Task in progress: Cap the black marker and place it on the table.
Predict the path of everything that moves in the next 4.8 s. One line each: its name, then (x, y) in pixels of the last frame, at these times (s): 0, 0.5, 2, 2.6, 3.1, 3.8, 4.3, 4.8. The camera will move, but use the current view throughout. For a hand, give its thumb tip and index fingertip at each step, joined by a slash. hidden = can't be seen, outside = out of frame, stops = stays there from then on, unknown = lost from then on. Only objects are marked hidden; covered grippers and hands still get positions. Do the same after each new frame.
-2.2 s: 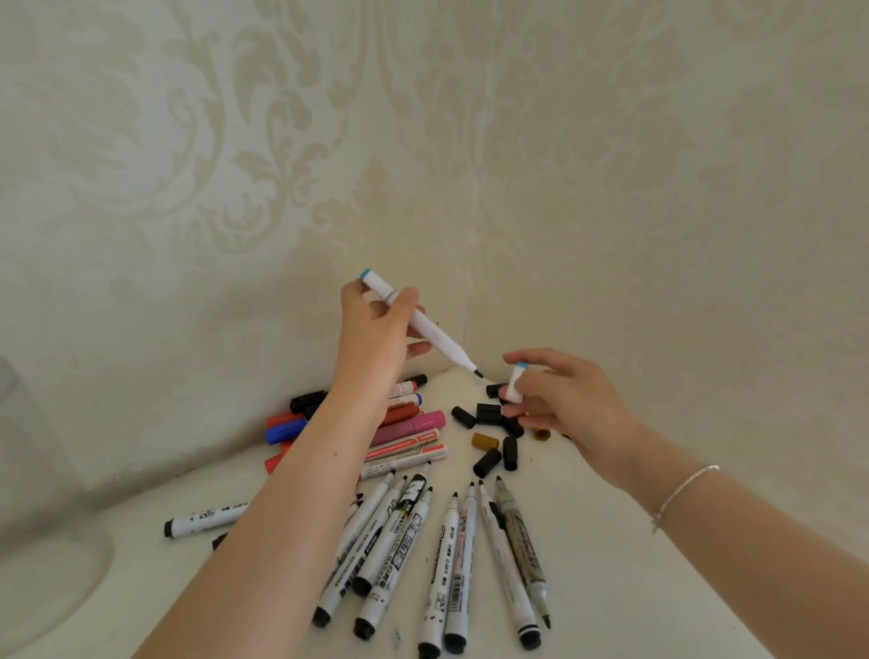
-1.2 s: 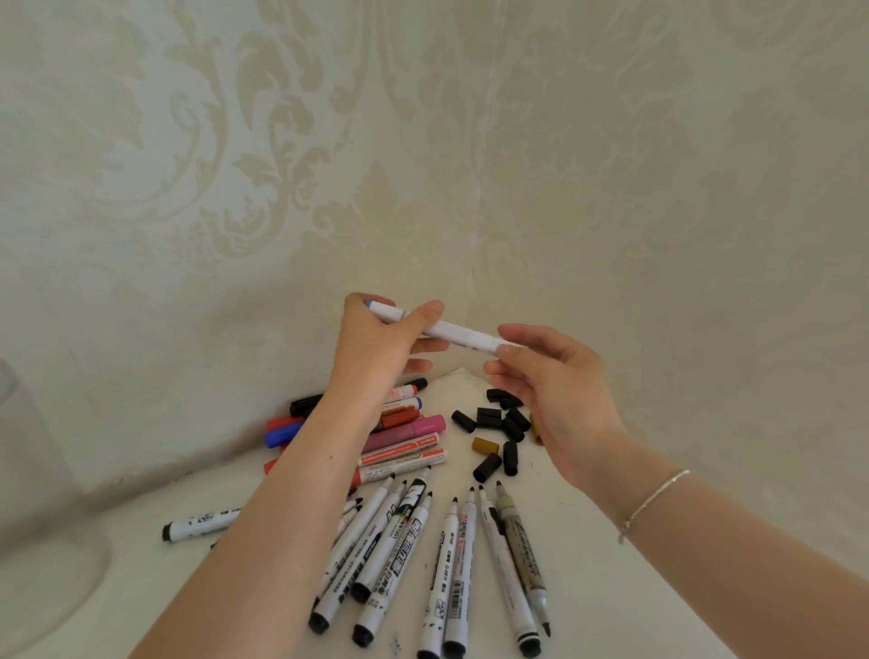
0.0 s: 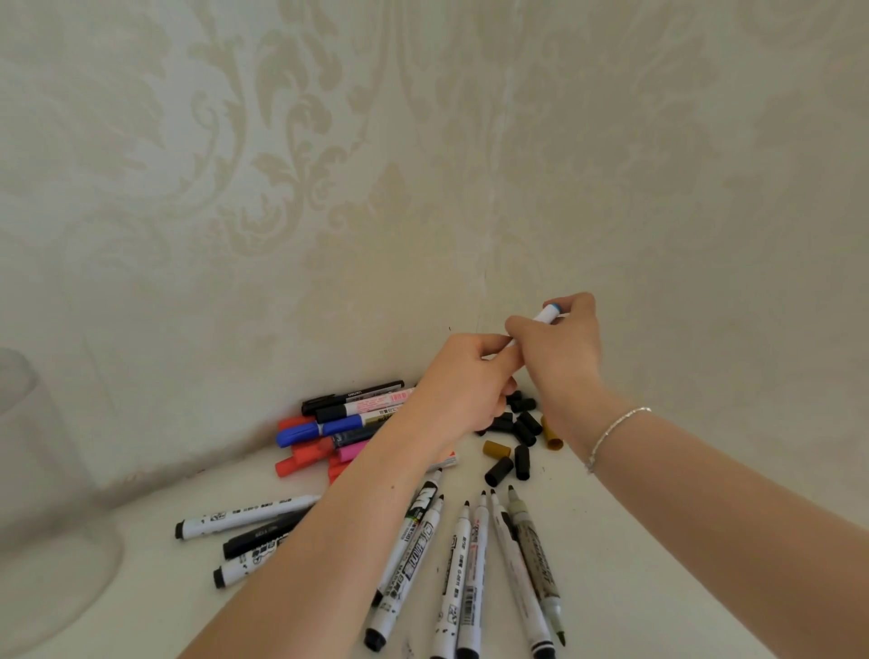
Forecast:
white marker with blue end: (513, 344) (508, 349) hidden (407, 458) stops
white cap with blue end: (549, 314) (543, 324) hidden (465, 446) stops
gray-gold double-ended marker: (534, 558) (534, 558) (535, 477) (455, 393) (453, 389) (456, 388) (455, 381) (398, 332)
short gold cap: (497, 450) (497, 450) (497, 450) (491, 448) (511, 320) (489, 328) (497, 327) (506, 336)
left hand: (522, 341)/(534, 354) (519, 344)/(529, 366) (505, 426)/(489, 444) (468, 398)/(471, 381) (465, 407)/(473, 360) (474, 395)/(478, 353) (473, 384)/(483, 351) (410, 324)/(411, 324)
right hand: (517, 316)/(545, 300) (512, 324)/(538, 316) (529, 449)/(535, 449) (492, 437)/(489, 429) (517, 314)/(514, 299) (492, 324)/(489, 314) (499, 321)/(496, 312) (514, 336)/(512, 328)

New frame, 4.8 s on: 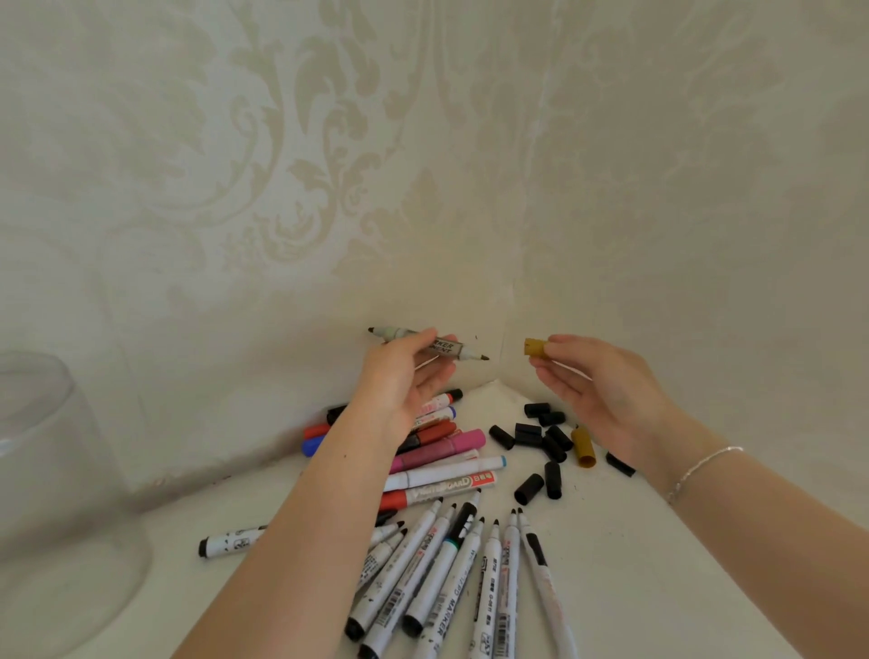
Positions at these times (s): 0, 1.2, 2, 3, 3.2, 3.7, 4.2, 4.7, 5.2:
gray-gold double-ended marker: (429, 344) (453, 342) (482, 373) (500, 396) (455, 375) (467, 357) (456, 358) (458, 363) (453, 349)
short gold cap: (538, 349) (494, 364) (486, 421) (489, 440) (458, 424) (425, 419) hidden hidden hidden
long gold cap: (582, 447) hidden hidden hidden hidden (582, 435) (549, 336) (538, 339) (545, 337)
left hand: (439, 335)/(440, 335) (467, 335)/(472, 335) (500, 361)/(516, 366) (518, 389)/(533, 384) (471, 367)/(473, 365) (480, 349)/(498, 331) (484, 348)/(494, 338) (490, 354)/(496, 343) (479, 336)/(486, 337)
right hand: (547, 349)/(544, 341) (489, 362)/(486, 349) (453, 459)/(469, 323) (457, 476)/(460, 341) (494, 461)/(500, 349) (581, 437)/(578, 434) (547, 330)/(531, 329) (537, 329)/(537, 323) (523, 330)/(524, 331)

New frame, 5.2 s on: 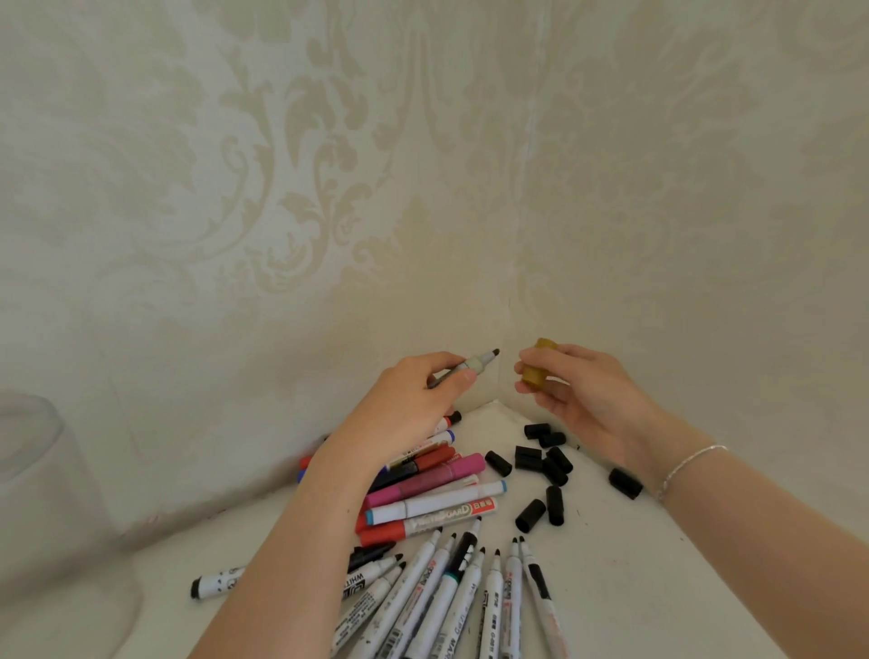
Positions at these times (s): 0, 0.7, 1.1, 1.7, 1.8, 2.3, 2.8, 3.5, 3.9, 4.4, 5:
gray-gold double-ended marker: (448, 375) (454, 384) (477, 390) (498, 382) (496, 384) (465, 393) (455, 391) (423, 407) (449, 462) (444, 460) (457, 454)
short gold cap: hidden hidden hidden hidden hidden (364, 418) (360, 408) (363, 437) hidden hidden hidden
long gold cap: (538, 364) (517, 367) (515, 371) (520, 363) (516, 364) (479, 388) (480, 385) (466, 382) (477, 459) (470, 452) (469, 446)
white marker with black tip and striped end: (546, 611) (546, 611) (546, 611) (546, 611) (546, 611) (546, 611) (546, 611) (546, 611) (550, 635) (572, 501) (591, 456)
left hand: (474, 361)/(481, 361) (485, 375)/(491, 372) (509, 381)/(495, 405) (523, 378)/(507, 390) (519, 378)/(502, 390) (520, 378)/(460, 412) (528, 376)/(460, 420) (472, 386)/(437, 394) (459, 462)/(453, 448) (449, 451)/(443, 453) (460, 438)/(458, 419)
right hand: (518, 354)/(520, 354) (502, 356)/(495, 366) (518, 346)/(504, 372) (525, 349)/(524, 360) (519, 349)/(519, 359) (509, 355)/(458, 390) (511, 341)/(455, 357) (540, 491)/(538, 495) (528, 600)/(546, 578) (554, 468)/(567, 467) (578, 426)/(570, 421)

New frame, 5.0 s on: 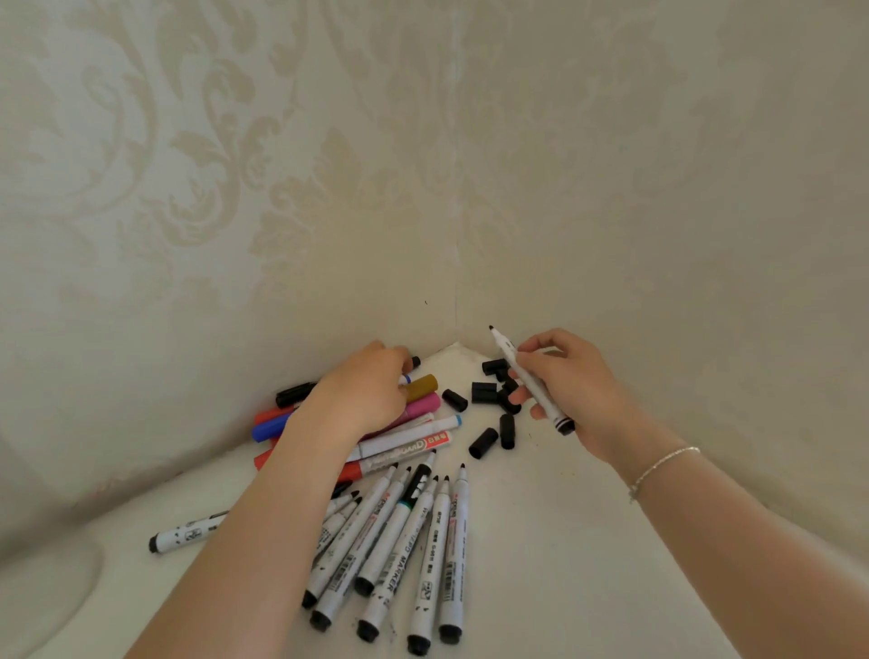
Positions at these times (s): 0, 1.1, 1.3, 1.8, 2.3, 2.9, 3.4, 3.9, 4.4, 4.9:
gray-gold double-ended marker: (402, 394) (393, 411) stops
white marker with black tip and striped end: (531, 382) (580, 404) (570, 398) (567, 394) (559, 400) (550, 405) (589, 397) (589, 396) (564, 395) (559, 401)
black cap: (483, 443) (496, 411) (484, 387) (479, 376) (476, 366) (486, 373) (481, 423) (473, 436) (466, 449) (466, 449)
black cap: (508, 432) (508, 432) (508, 432) (508, 432) (508, 432) (508, 432) (508, 432) (495, 426) (479, 361) (484, 362)
left hand: (412, 381)/(411, 364) (498, 410)/(506, 397) (484, 397)/(488, 374) (479, 367)/(485, 359) (469, 355)/(473, 356) (507, 376)/(508, 366) (503, 441)/(494, 426) (508, 426)/(513, 427) (475, 353)/(482, 354) (488, 355)/(474, 346)
right hand: (522, 356)/(516, 353) (562, 396)/(545, 383) (559, 397)/(537, 385) (559, 393)/(536, 380) (551, 400)/(529, 387) (540, 402)/(525, 388) (569, 390)/(560, 375) (569, 387)/(558, 372) (559, 396)/(538, 379) (553, 400)/(535, 385)

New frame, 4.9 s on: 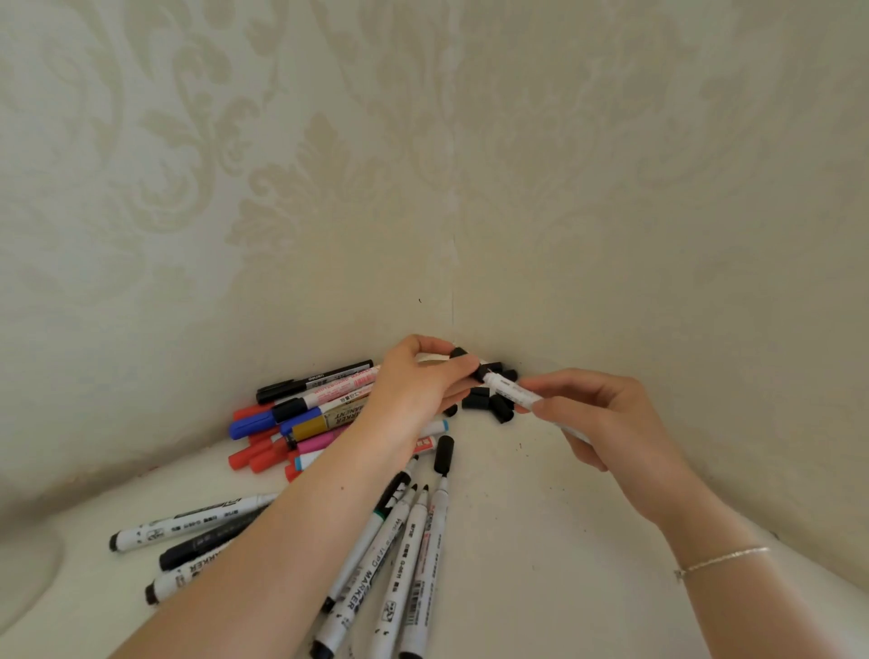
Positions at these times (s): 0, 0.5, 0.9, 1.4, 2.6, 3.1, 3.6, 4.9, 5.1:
white marker with black tip and striped end: (542, 408) (542, 396) (560, 392) (583, 390) (590, 377) (592, 381) (591, 383) (569, 396) (572, 385)
black cap: (470, 363) (470, 353) (435, 347) (482, 441) (472, 469) stops
black cap: (449, 409) (449, 409) (449, 409) hidden hidden (497, 423) (507, 451) stops
black cap: (501, 409) (501, 409) (501, 409) (501, 409) (501, 409) (501, 409) (513, 402) (511, 356) (506, 331)
left hand: (472, 356)/(459, 345) (494, 356)/(488, 329) (461, 347)/(452, 329) (497, 431)/(494, 416) (484, 416)/(498, 399) (496, 396)/(509, 388) (518, 407)/(514, 389) (517, 340)/(535, 349) (529, 327)/(534, 330)
right hand: (540, 407)/(520, 389) (521, 389)/(514, 376) (546, 385)/(541, 371) (573, 379)/(559, 362) (584, 371)/(571, 354) (581, 372)/(570, 357) (582, 375)/(569, 358) (562, 391)/(539, 370) (559, 380)/(545, 357)

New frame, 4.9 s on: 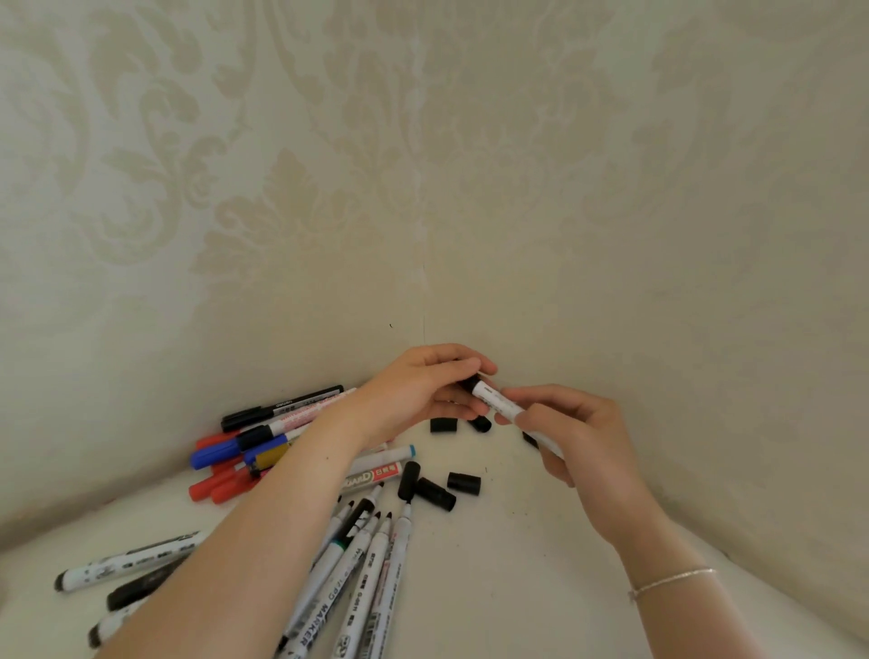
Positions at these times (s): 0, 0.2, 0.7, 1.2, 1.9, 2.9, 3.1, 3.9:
white marker with black tip and striped end: (525, 421) (528, 410) (543, 317) (573, 327) (590, 335) (598, 342) (589, 343) (562, 336)
black cap: (470, 382) (465, 358) (466, 407) (466, 448) hidden (469, 436) stops
black cap: (531, 440) (531, 440) (531, 440) (531, 440) (540, 430) (471, 309) (477, 314) (450, 318)
left hand: (478, 365)/(496, 374) (490, 353)/(496, 356) (472, 411)/(481, 407) (485, 402)/(508, 393) (546, 439)/(550, 420) (476, 299)/(486, 290) (478, 296)/(485, 305) (471, 299)/(479, 323)
right hand: (519, 416)/(496, 396) (517, 405)/(502, 383) (545, 309)/(511, 299) (580, 320)/(537, 335) (580, 324)/(546, 331) (587, 339)/(556, 328) (575, 337)/(546, 328) (535, 334)/(515, 324)

